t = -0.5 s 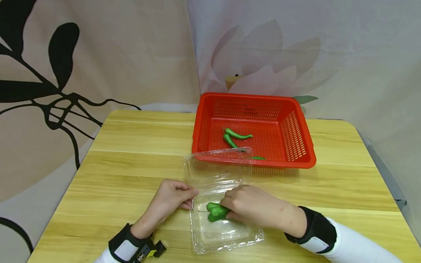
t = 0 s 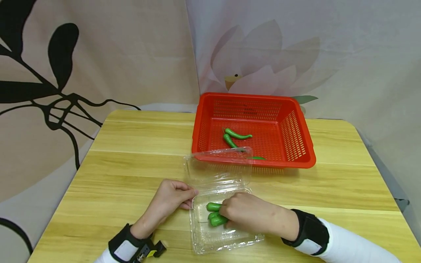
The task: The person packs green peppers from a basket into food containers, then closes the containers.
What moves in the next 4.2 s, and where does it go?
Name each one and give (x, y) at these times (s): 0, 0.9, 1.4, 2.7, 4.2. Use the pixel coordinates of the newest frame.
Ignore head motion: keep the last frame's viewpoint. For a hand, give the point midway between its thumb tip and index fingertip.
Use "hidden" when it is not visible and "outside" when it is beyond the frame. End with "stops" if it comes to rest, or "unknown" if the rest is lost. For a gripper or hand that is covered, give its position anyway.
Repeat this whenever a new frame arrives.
right hand: (224, 224) (225, 226) (221, 219) (241, 137) (247, 155)

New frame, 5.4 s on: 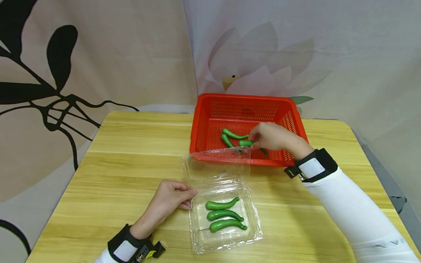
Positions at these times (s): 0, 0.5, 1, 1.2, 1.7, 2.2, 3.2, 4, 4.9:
green pepper with blunt end: (252, 145) (254, 135) (249, 124) (243, 127) (229, 152) (223, 174) (220, 206) (222, 209) (225, 207)
right hand: (248, 147) (250, 138) (245, 129) (241, 131) (230, 156) (223, 178) (222, 207) (223, 211) (226, 159)

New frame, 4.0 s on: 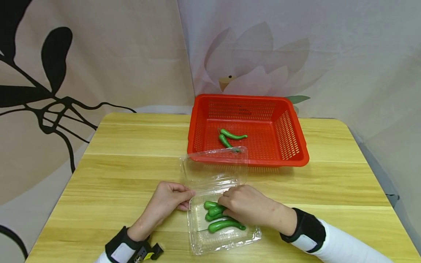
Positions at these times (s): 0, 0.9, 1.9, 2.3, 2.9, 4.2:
pair of green peppers: (230, 140) (230, 140) (230, 140) (226, 137) (225, 135) (226, 121)
right hand: (221, 211) (223, 160) (223, 125) (222, 131) (225, 142) (227, 127)

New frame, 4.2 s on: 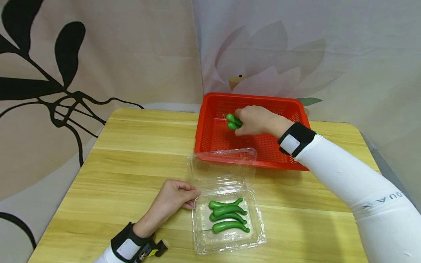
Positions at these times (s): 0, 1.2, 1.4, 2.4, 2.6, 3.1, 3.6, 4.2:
pair of green peppers: (236, 123) (248, 123) (247, 137) (232, 213) (230, 219) (228, 227) (228, 236) (237, 232)
right hand: (236, 128) (246, 129) (243, 141) (229, 214) (228, 221) (227, 229) (228, 232) (231, 214)

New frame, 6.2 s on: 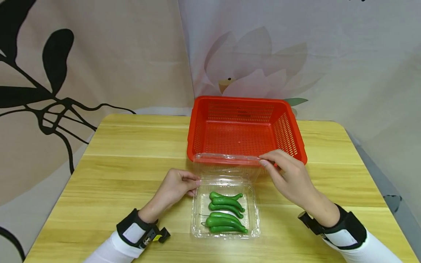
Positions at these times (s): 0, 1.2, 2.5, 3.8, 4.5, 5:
left hand: (198, 183) (196, 181) (197, 211) stops
right hand: (257, 163) (258, 221) (256, 223) (260, 221) stops

